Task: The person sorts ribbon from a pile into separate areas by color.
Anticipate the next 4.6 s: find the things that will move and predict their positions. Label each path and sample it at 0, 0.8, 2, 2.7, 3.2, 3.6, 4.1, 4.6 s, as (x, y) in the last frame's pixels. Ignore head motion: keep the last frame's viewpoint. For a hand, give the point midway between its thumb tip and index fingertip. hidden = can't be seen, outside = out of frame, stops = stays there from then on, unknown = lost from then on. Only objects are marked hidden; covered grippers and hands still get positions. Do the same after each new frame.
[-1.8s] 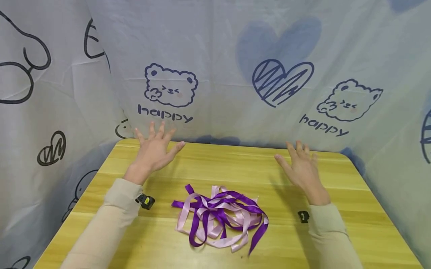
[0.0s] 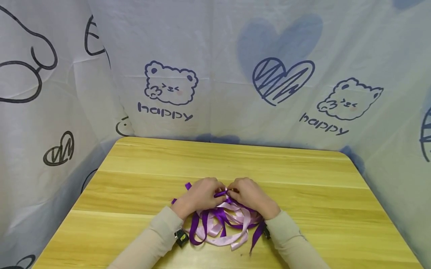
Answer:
purple satin ribbon: (224, 193) (225, 187) (222, 169) (221, 165) (223, 161) (224, 157) (229, 151) (230, 149)
left hand: (224, 191) (220, 186) (189, 167) (170, 160) (160, 156) (155, 153) (162, 148) (160, 147)
right hand: (226, 189) (225, 187) (248, 170) (262, 171) (275, 168) (284, 163) (291, 154) (295, 153)

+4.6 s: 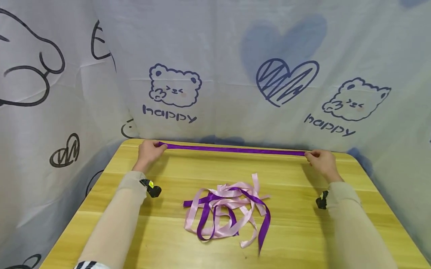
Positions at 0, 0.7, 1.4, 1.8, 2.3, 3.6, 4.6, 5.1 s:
purple satin ribbon: (253, 197) (253, 197) (253, 197) (253, 197) (242, 191) (239, 195) (242, 192) (245, 187)
left hand: (164, 148) (166, 151) (172, 144) (207, 158) (232, 186) (236, 194) (238, 195) (237, 187)
right hand: (300, 155) (296, 160) (290, 154) (264, 164) (244, 190) (242, 191) (243, 186) (242, 186)

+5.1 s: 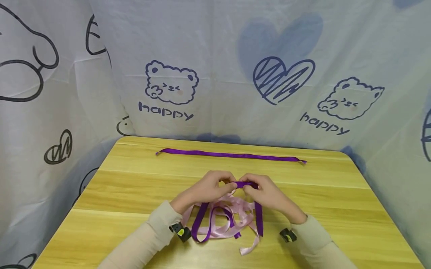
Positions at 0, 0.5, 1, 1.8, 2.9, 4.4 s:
purple satin ribbon: (241, 184) (237, 175) (236, 167) (228, 164) (226, 168) (229, 156)
left hand: (233, 184) (226, 173) (215, 166) (203, 161) (199, 164) (188, 156)
right hand: (238, 184) (244, 176) (251, 167) (249, 169) (250, 172) (268, 156)

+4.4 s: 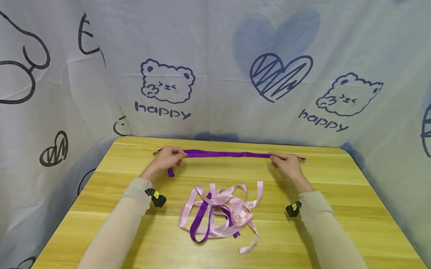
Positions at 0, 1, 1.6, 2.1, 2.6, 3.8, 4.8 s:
purple satin ribbon: (199, 216) (199, 216) (199, 216) (199, 216) (199, 216) (211, 229) (205, 237)
left hand: (185, 155) (182, 154) (180, 154) (175, 153) (165, 145) (209, 226) (201, 242)
right hand: (266, 154) (272, 156) (271, 155) (274, 155) (277, 154) (223, 208) (224, 211)

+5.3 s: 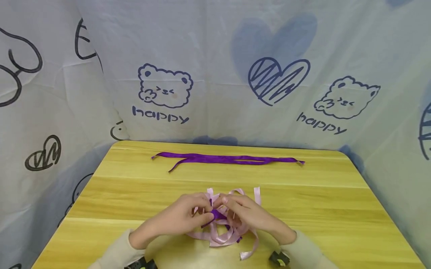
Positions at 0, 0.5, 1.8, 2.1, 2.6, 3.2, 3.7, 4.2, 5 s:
purple satin ribbon: (216, 215) (217, 208) (217, 186) (219, 178) (220, 170) (223, 167) (221, 167) stops
left hand: (211, 215) (213, 207) (187, 191) (185, 181) (181, 170) (184, 167) (178, 163) (174, 160) (172, 164)
right hand: (217, 199) (220, 205) (246, 181) (252, 177) (255, 171) (258, 168) (258, 167) stops

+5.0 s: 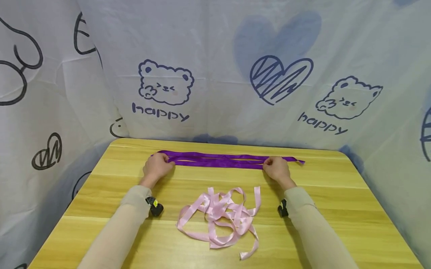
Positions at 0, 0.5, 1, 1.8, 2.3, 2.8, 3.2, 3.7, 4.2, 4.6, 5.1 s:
bunch of pink ribbons: (222, 215) (222, 215) (222, 215) (222, 215) (222, 215) (224, 227) (225, 232) (225, 230) stops
left hand: (171, 162) (170, 162) (163, 161) (199, 176) (216, 191) (218, 199) (216, 208) (217, 203) (221, 200) stops
right hand: (261, 164) (263, 164) (268, 161) (242, 176) (232, 190) (231, 199) (230, 206) (227, 205) (228, 200) (228, 198) (225, 194)

